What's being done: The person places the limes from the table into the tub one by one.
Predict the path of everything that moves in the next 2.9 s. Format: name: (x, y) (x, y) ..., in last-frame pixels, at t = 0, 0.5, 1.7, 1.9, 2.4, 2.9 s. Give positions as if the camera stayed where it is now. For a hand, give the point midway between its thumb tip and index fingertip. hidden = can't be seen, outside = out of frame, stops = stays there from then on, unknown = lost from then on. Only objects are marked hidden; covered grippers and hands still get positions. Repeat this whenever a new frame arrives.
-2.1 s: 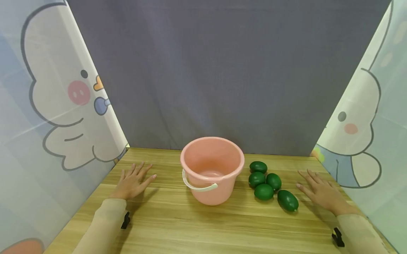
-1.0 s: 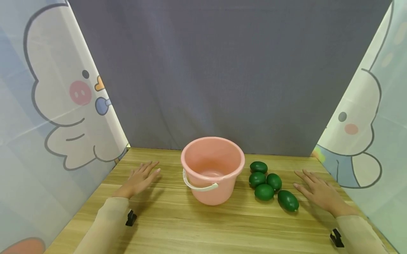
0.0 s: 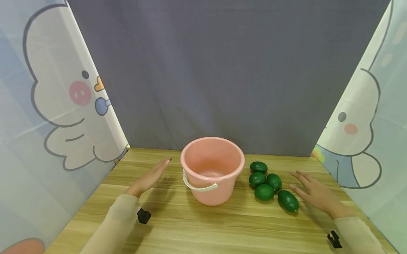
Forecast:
left hand: (166, 161) (171, 157) (183, 159) stops
right hand: (294, 182) (293, 183) (285, 187) (284, 191) (283, 197) (282, 203)

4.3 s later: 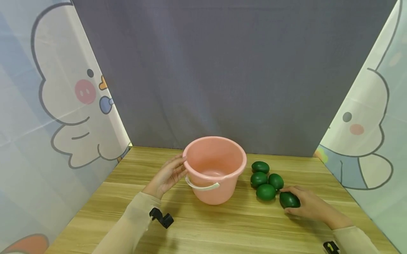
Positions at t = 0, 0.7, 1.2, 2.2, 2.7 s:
dark green lime: (289, 200) (289, 196) (288, 192) (282, 183) (281, 179)
right hand: (285, 206) (284, 200) (284, 196) (282, 186) (279, 182)

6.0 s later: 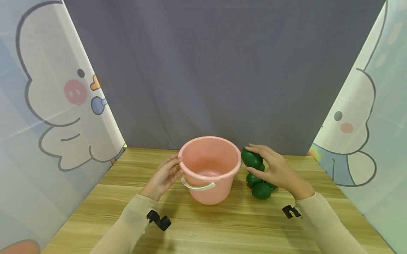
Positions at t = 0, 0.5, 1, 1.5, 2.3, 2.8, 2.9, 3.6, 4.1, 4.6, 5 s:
dark green lime: (252, 159) (247, 156) (242, 153) (236, 150) (232, 151) (230, 150) (230, 150) (217, 171) stops
right hand: (249, 162) (244, 160) (239, 157) (232, 154) (229, 153) (226, 152) (225, 152) (226, 153) (228, 154) (234, 155) (238, 157)

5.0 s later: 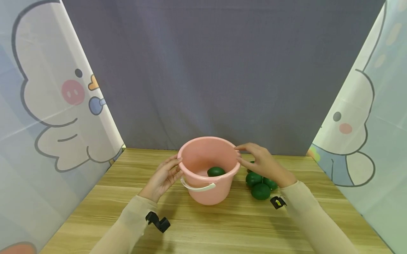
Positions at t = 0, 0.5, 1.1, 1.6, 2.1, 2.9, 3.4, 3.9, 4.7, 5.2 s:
right hand: (237, 157) (244, 159) (252, 166) (257, 172) (261, 177) (261, 186) (261, 191) (262, 194) (261, 197) (259, 200)

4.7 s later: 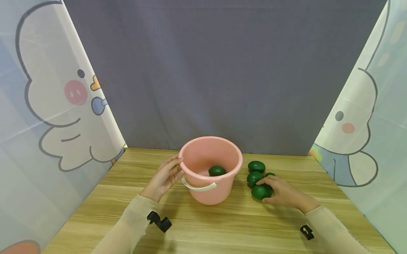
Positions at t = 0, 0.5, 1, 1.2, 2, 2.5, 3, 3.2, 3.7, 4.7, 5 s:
green lime: (261, 193) (261, 194) (261, 195) (261, 195) (262, 194) (262, 192) (263, 189) (263, 187) (263, 183) (264, 171) (263, 168)
right hand: (263, 197) (261, 200) (261, 201) (262, 202) (262, 200) (262, 197) (262, 194) (262, 192) (263, 186) (264, 174) (264, 171)

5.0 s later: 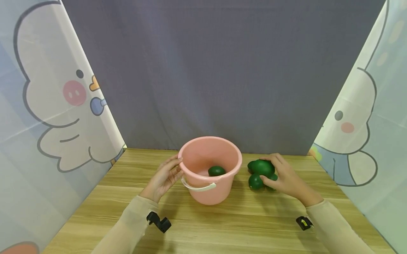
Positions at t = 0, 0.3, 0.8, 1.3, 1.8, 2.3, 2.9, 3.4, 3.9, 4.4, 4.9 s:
green lime: (263, 168) (262, 165) (261, 161) (260, 159) (258, 158) (256, 156) (254, 155) (251, 153) (250, 152) (246, 152) (244, 151)
right hand: (263, 171) (263, 168) (261, 163) (259, 161) (258, 159) (256, 158) (253, 157) (251, 155) (249, 154) (246, 154) (244, 154)

